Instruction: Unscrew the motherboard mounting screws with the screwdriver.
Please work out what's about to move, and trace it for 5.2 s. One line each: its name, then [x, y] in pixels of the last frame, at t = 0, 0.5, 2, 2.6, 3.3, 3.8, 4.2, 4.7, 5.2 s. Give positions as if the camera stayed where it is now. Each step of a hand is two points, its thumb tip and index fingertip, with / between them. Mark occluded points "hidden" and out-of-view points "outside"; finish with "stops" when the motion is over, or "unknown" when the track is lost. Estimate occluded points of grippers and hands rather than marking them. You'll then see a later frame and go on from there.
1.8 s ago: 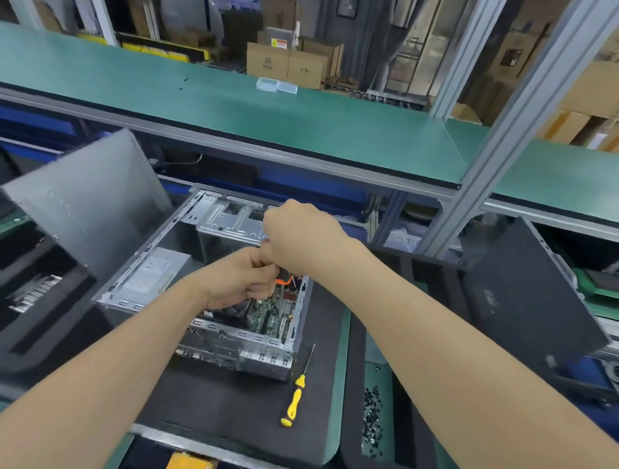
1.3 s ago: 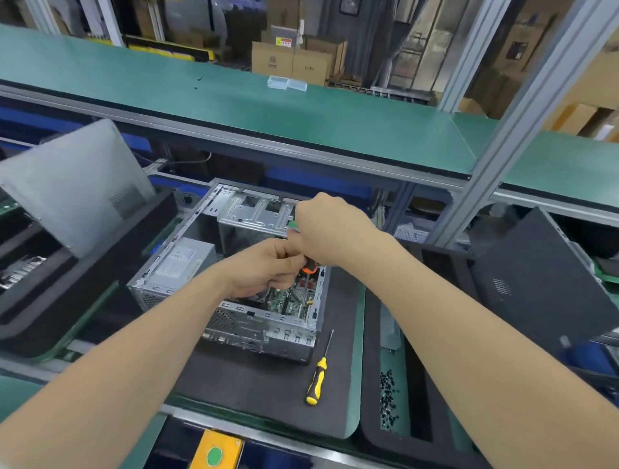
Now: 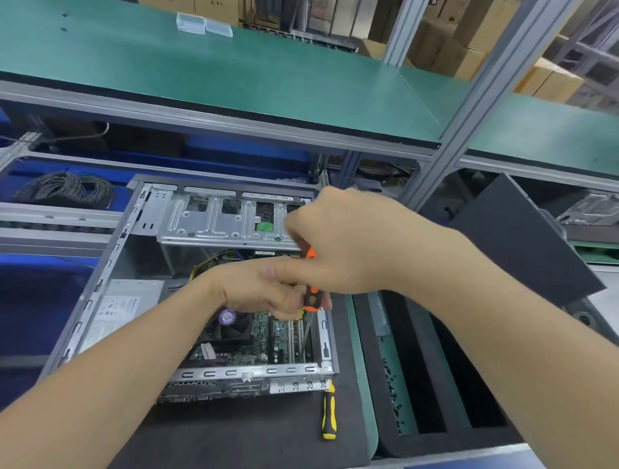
orange and black screwdriver: [311, 290] [325, 281] [242, 262] [259, 237] [308, 150] [368, 130] [514, 185] [486, 332] [468, 350]
left hand: [309, 314]/[313, 318] [316, 296]/[344, 307] [266, 319]/[276, 316] [271, 321]/[274, 318] [294, 325]/[297, 312] [283, 282]/[271, 296] [351, 265]/[349, 265] [411, 350]/[409, 345] [389, 323]/[395, 323]
right hand: [261, 271]/[316, 255] [287, 281]/[317, 262] [235, 275]/[227, 266] [249, 250]/[246, 248] [295, 160]/[291, 162] [346, 142]/[345, 144] [455, 175]/[455, 174] [460, 322]/[450, 316] [456, 350]/[447, 344]

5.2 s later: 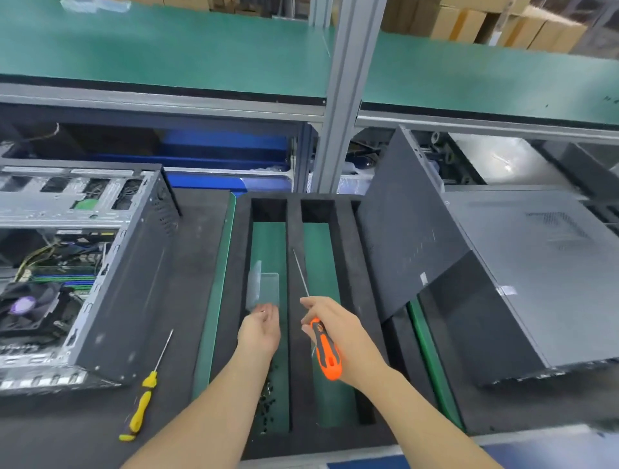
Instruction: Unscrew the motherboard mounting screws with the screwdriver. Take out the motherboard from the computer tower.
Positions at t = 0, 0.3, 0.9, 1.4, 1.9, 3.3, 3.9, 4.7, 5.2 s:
orange and black screwdriver: [319, 334] [313, 335] [209, 375] [158, 402] [135, 402] stops
green motherboard with cooling fan: [44, 300] [44, 300] [44, 300] [44, 300] [44, 300] [73, 301] [74, 305] [94, 290] [95, 289]
left hand: [262, 307]/[276, 307] [267, 316]/[263, 310] [173, 297]/[187, 280] [154, 315]/[153, 301] [43, 262]/[72, 250] outside outside/[9, 243] outside/[27, 269] [12, 283]/[46, 239]
right hand: [313, 334]/[311, 328] [306, 329]/[300, 323] [219, 367]/[204, 349] [181, 393]/[162, 364] [152, 294]/[136, 273] [19, 319]/[37, 250] [19, 314]/[42, 246] outside/[19, 328] outside/[30, 322]

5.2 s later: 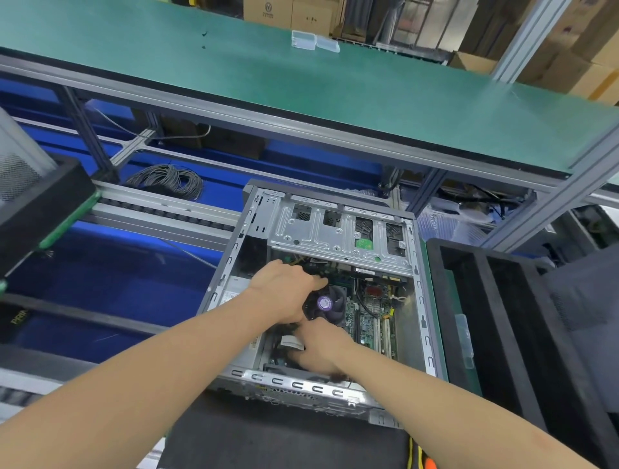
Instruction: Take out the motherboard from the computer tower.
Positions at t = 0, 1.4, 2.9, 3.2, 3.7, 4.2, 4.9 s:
left hand: [308, 307]/[330, 271] [292, 318]/[315, 322] [295, 366]/[283, 352] [290, 358]/[280, 277] [276, 346]/[279, 278] [276, 352]/[278, 280] [271, 344]/[276, 281]
right hand: [290, 350]/[303, 341] [378, 374]/[355, 382] [322, 328]/[294, 314] [334, 338]/[293, 324] [329, 347]/[292, 309] [325, 324]/[294, 289] [324, 334]/[294, 307]

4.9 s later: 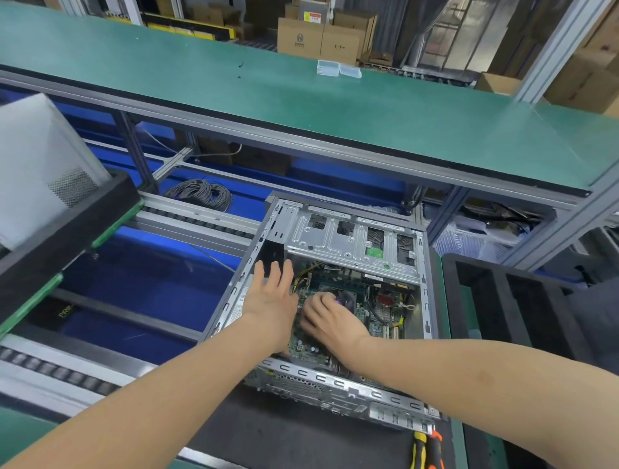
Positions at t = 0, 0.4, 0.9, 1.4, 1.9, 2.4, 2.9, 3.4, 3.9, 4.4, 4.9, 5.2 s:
green motherboard with cooling fan: [343, 329] [345, 335] [348, 323] [349, 325] [350, 328] [350, 328] [344, 326] [346, 333] [342, 348] [297, 356] [309, 328] [335, 318]
left hand: [282, 340]/[291, 283] [287, 347]/[290, 283] [290, 353]/[294, 280] [297, 345]/[303, 296] [295, 327]/[305, 298] [292, 328]/[303, 302] [254, 286]/[287, 279] [274, 263]/[294, 266] [299, 243]/[308, 250] [293, 254]/[298, 264] [278, 225]/[293, 238] [292, 224]/[305, 234]
right hand: [333, 336]/[306, 309] [346, 325]/[309, 299] [358, 299]/[313, 282] [367, 307]/[315, 283] [371, 315]/[317, 285] [369, 315]/[317, 286] [362, 321]/[310, 279] [363, 329]/[305, 278] [384, 342]/[311, 291] [320, 338]/[272, 304] [332, 336]/[266, 295] [341, 320]/[281, 285]

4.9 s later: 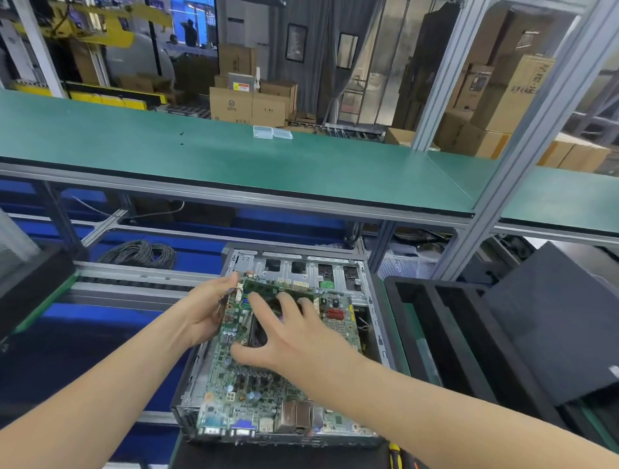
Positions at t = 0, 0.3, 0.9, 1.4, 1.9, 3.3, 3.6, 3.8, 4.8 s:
green motherboard with cooling fan: [280, 360] [302, 347] [355, 285] [355, 289] [306, 342] [308, 352] [311, 354] [314, 325] [314, 325]
open metal computer tower case: [285, 348] [285, 348] [285, 348] [285, 348] [285, 348] [285, 348] [285, 348] [291, 348] [299, 307]
left hand: [240, 273]/[254, 282] [252, 270]/[264, 277] [300, 320]/[313, 309] [275, 291]/[289, 292] [238, 277]/[251, 279] [240, 308]/[249, 294] [240, 310]/[251, 297] [220, 308]/[218, 284] [241, 276]/[236, 275]
right hand: [302, 362]/[239, 335] [308, 346]/[251, 325] [373, 253]/[309, 251] [373, 258]/[313, 255] [311, 317]/[257, 318] [311, 343]/[258, 331] [293, 362]/[252, 305] [333, 303]/[337, 275] [368, 283]/[373, 279]

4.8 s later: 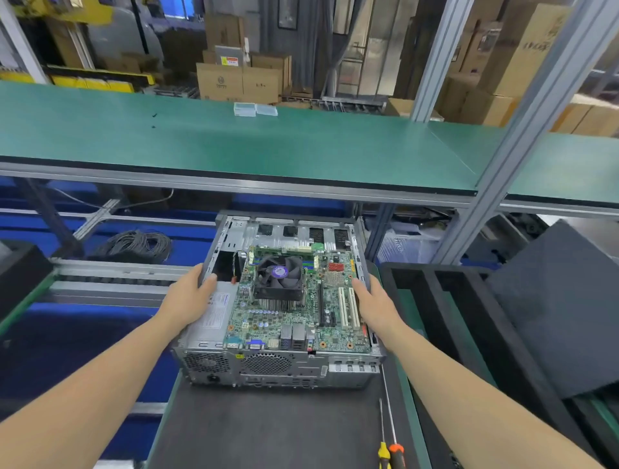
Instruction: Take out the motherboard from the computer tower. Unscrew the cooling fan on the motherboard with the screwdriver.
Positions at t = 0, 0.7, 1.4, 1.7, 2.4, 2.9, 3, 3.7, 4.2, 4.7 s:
yellow and black screwdriver: [383, 450] [383, 450] [383, 450] [383, 450] [383, 450] [383, 450] [383, 450] outside [346, 378] [320, 377]
green motherboard with cooling fan: [295, 303] [295, 303] [292, 330] [281, 442] [288, 451] [290, 459] [296, 461] stops
open metal computer tower case: [280, 305] [292, 285] stops
left hand: [213, 274]/[210, 272] [234, 249]/[238, 229] [242, 265]/[244, 273] [203, 349]/[200, 391] [238, 403]/[237, 420] [265, 407]/[263, 384] [287, 419]/[298, 400] outside [264, 429]/[286, 416] [280, 396]/[299, 399]
right hand: [355, 276]/[362, 270] [285, 264]/[301, 218] [265, 338]/[266, 257] [240, 461]/[240, 343] outside/[256, 388] outside/[278, 390] [316, 459]/[306, 396] outside [367, 377]/[356, 368] [326, 366]/[323, 369]

